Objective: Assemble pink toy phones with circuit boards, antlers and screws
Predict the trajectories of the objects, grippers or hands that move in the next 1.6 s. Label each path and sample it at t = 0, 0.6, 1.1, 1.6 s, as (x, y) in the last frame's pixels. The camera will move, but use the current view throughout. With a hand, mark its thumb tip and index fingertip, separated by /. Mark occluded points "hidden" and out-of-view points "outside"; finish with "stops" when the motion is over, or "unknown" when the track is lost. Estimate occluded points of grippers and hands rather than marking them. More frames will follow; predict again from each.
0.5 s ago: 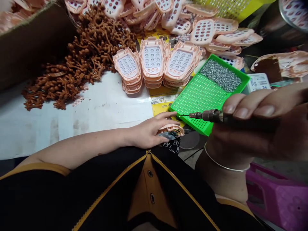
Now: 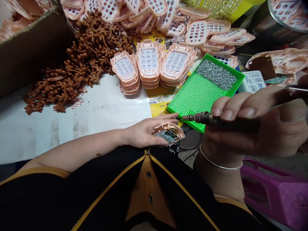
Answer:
left hand: (169, 145)/(182, 126) (165, 143)/(180, 129) (163, 142)/(180, 128) (168, 143)/(178, 130)
right hand: (280, 105)/(252, 116) (266, 111)/(236, 129) (256, 120)/(233, 132) (226, 120)/(217, 132)

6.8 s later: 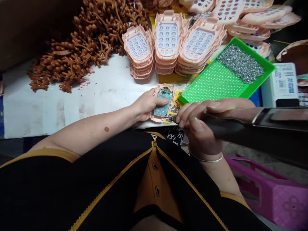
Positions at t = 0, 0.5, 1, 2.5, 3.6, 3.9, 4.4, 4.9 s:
pink phone back shell with circuit board: (162, 104) (157, 109) (89, 108) (90, 117) (89, 119) (90, 118) (93, 120) (95, 121)
electric screwdriver: (245, 130) hidden hidden (150, 123) hidden hidden hidden hidden
brown antler piece: hidden hidden hidden (90, 94) (94, 98) (97, 97) (94, 99) (98, 99)
left hand: (171, 103)/(171, 93) (165, 109)/(167, 100) (91, 105)/(99, 98) (94, 115)/(101, 106) (94, 117)/(102, 111) (95, 118)/(103, 109) (97, 122)/(105, 114) (101, 124)/(105, 116)

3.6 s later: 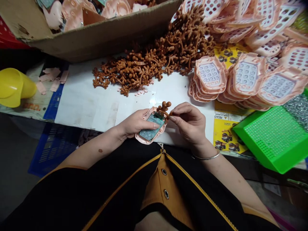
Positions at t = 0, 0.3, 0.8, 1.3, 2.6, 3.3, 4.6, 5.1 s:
pink phone back shell with circuit board: (151, 126) (151, 126) (154, 129) (154, 129) (153, 114) (153, 104) (167, 107) (167, 123)
brown antler piece: (165, 109) (164, 108) (167, 110) (166, 110) (166, 86) (154, 80) (179, 84) (170, 93)
pink phone front shell with keypad: (210, 74) (210, 74) (210, 74) (210, 74) (210, 74) (173, 111) (166, 105) (166, 119)
left hand: (162, 128)/(163, 121) (162, 129)/(163, 120) (163, 133)/(166, 126) (162, 135)/(163, 127) (163, 107)/(165, 100) (154, 96)/(161, 95) (184, 110)/(171, 83) (173, 93)/(176, 100)
right hand: (169, 117)/(174, 113) (168, 116)/(172, 114) (172, 111)/(170, 100) (160, 113)/(165, 110) (184, 129)/(198, 107) (188, 113)/(173, 103) (171, 116)/(168, 97) (179, 132)/(160, 111)

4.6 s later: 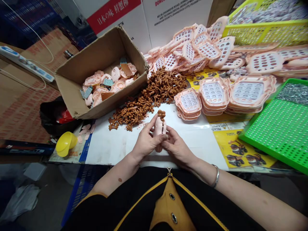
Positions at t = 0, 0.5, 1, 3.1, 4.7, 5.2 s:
pink phone back shell with circuit board: (158, 133) (158, 147) (159, 150) (151, 138) (243, 157) (244, 155)
brown antler piece: (161, 116) (153, 124) (152, 129) (143, 121) (243, 133) (245, 132)
pink phone front shell with keypad: (164, 132) (165, 144) (167, 144) hidden hidden hidden
left hand: (167, 134)/(158, 115) (151, 125)/(163, 127) (160, 136)/(163, 133) (139, 129)/(153, 124) (260, 156)/(256, 148) (261, 154)/(257, 149)
right hand: (160, 141)/(160, 125) (164, 153)/(153, 138) (161, 148)/(153, 144) (157, 150)/(158, 149) unknown

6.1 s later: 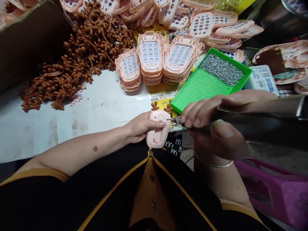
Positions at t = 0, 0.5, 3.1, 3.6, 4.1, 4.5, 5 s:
pink phone back shell with circuit board: (158, 129) (158, 129) (157, 130) (154, 112) stops
electric screwdriver: (248, 127) (241, 134) hidden (270, 118) (249, 150) (237, 139) (272, 126)
brown antler piece: (161, 107) (163, 108) (163, 109) (148, 92) (147, 92) (150, 91) (150, 91)
left hand: (169, 126)/(169, 120) (169, 126)/(169, 120) (163, 137)/(166, 129) (158, 108)/(159, 103) stops
right hand: (211, 125)/(205, 123) (202, 135)/(207, 130) unknown

